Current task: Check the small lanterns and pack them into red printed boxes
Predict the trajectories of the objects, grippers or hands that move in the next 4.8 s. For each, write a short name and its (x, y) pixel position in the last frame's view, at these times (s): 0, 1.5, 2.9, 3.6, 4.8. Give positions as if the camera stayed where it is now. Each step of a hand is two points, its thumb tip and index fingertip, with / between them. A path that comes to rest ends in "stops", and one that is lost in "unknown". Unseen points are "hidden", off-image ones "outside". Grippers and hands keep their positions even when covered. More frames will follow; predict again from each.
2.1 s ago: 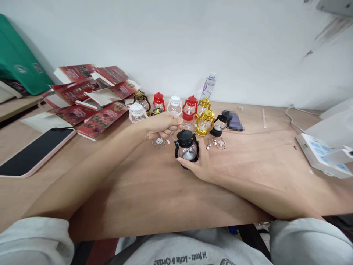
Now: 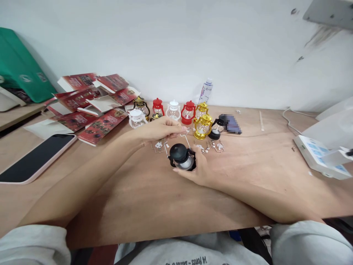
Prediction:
black mini lantern: (183, 158) (182, 150) (183, 157) stops
red printed box: (113, 82) hidden (148, 128) (190, 167) (188, 125)
left hand: (193, 133)/(172, 138) (145, 99)/(150, 96) (104, 110)/(110, 112) (143, 161)/(146, 139) (181, 142)/(174, 132)
right hand: (174, 169)/(183, 152) (176, 157)/(183, 145) (180, 176)/(213, 130) (191, 190)/(205, 133) (176, 160)/(194, 107)

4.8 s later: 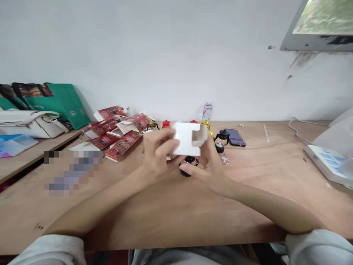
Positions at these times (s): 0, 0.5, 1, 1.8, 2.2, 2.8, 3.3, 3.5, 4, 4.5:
red printed box: (186, 140) (186, 141) (173, 161) (171, 168) (168, 171) (166, 170) (174, 162) (178, 157) stops
left hand: (186, 153)/(179, 145) (184, 160)/(183, 120) (169, 155)/(177, 144) (171, 154)/(174, 149) (170, 153)/(164, 155) (169, 154)/(170, 154) (170, 158)/(170, 138) (174, 160)/(179, 132) (179, 155)/(184, 128) (178, 170)/(187, 147)
right hand: (181, 164)/(192, 127) (186, 157)/(199, 124) (182, 170)/(181, 144) (179, 173)/(191, 157) (176, 176)/(185, 157) (170, 180)/(173, 159) (179, 169)/(187, 156) (187, 160)/(197, 146) (189, 153)/(196, 130) (205, 138)/(201, 137)

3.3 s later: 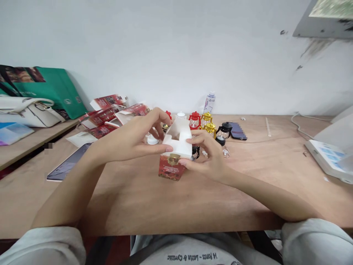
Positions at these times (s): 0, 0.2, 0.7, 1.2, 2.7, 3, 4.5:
red printed box: (175, 153) (180, 148) (181, 146) (181, 147) (178, 150) (175, 142) (198, 135)
left hand: (172, 149)/(171, 128) (176, 151)/(182, 122) (181, 146)/(186, 117) (180, 161)/(189, 138) (179, 161)/(183, 128) (179, 149)/(178, 117) (185, 152)/(192, 131)
right hand: (180, 161)/(190, 147) (189, 151)/(200, 137) (192, 144)/(199, 120) (210, 129)/(204, 128) (199, 137)/(196, 136) (187, 155)/(184, 127) (206, 119)/(193, 129)

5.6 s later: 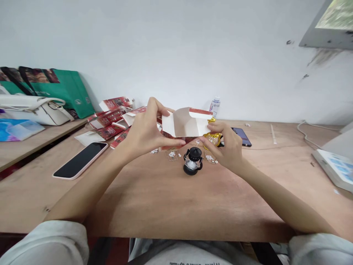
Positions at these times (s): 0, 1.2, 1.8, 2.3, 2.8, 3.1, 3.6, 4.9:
black mini lantern: (193, 160) (213, 129) (210, 136) (202, 143) (198, 144) (194, 151) hidden hidden
red printed box: (186, 125) (192, 158) (194, 161) (195, 163) (196, 161) (196, 162) (196, 160) (197, 157)
left hand: (184, 143)/(164, 117) (198, 166)/(192, 135) (199, 167)/(188, 142) (202, 167)/(189, 146) (201, 163)/(187, 143) (201, 163)/(190, 143) (197, 162)/(203, 135) (201, 167)/(194, 149)
right hand: (202, 139)/(207, 129) (220, 128)/(225, 121) (220, 135)/(222, 127) (201, 146)/(197, 130) (196, 150)/(195, 137) (194, 151)/(195, 151) (216, 136)/(216, 133) (203, 149)/(199, 150)

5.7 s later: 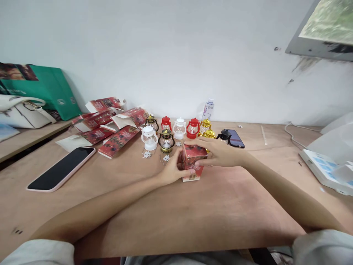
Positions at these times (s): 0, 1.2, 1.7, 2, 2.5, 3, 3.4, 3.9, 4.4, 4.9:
red printed box: (193, 161) (159, 112) (159, 110) stops
gold mini lantern: (207, 134) (207, 134) (207, 134) (207, 134) (207, 134) (205, 141) (202, 126) (182, 163) (186, 165) (189, 168)
right hand: (199, 164)/(186, 144) (156, 106)/(158, 104) (156, 106)/(158, 103) (173, 83)/(173, 67) (233, 133)/(227, 131) (211, 140)/(203, 138) (206, 137)/(209, 127) (191, 173)/(194, 165) (210, 165)/(207, 163) (210, 165)/(209, 166)

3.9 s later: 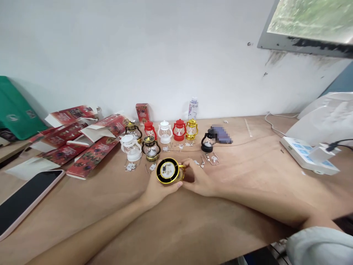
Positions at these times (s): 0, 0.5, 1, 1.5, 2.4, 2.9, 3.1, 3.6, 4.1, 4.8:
gold mini lantern: (170, 172) (174, 174) (177, 177) (178, 175) (179, 174) (177, 172) (178, 173) (179, 173) (180, 177) (179, 172)
silver button battery: hidden hidden hidden hidden hidden hidden (203, 165) (190, 155) (184, 174) hidden
left hand: (181, 180)/(174, 166) (184, 182)/(177, 168) (186, 184)/(182, 170) (185, 182)/(182, 168) (185, 181)/(181, 167) (183, 180)/(180, 167) (183, 180)/(179, 168) (184, 181)/(181, 167) (186, 183)/(185, 168) (183, 180)/(180, 168)
right hand: (181, 181)/(183, 171) (200, 167)/(198, 165) (201, 167)/(200, 168) (186, 170)/(183, 171) (195, 156)/(192, 156) (208, 165)/(204, 167) (206, 166)/(204, 168) (193, 157)/(194, 159) (186, 173)/(187, 175) (210, 160)/(210, 162)

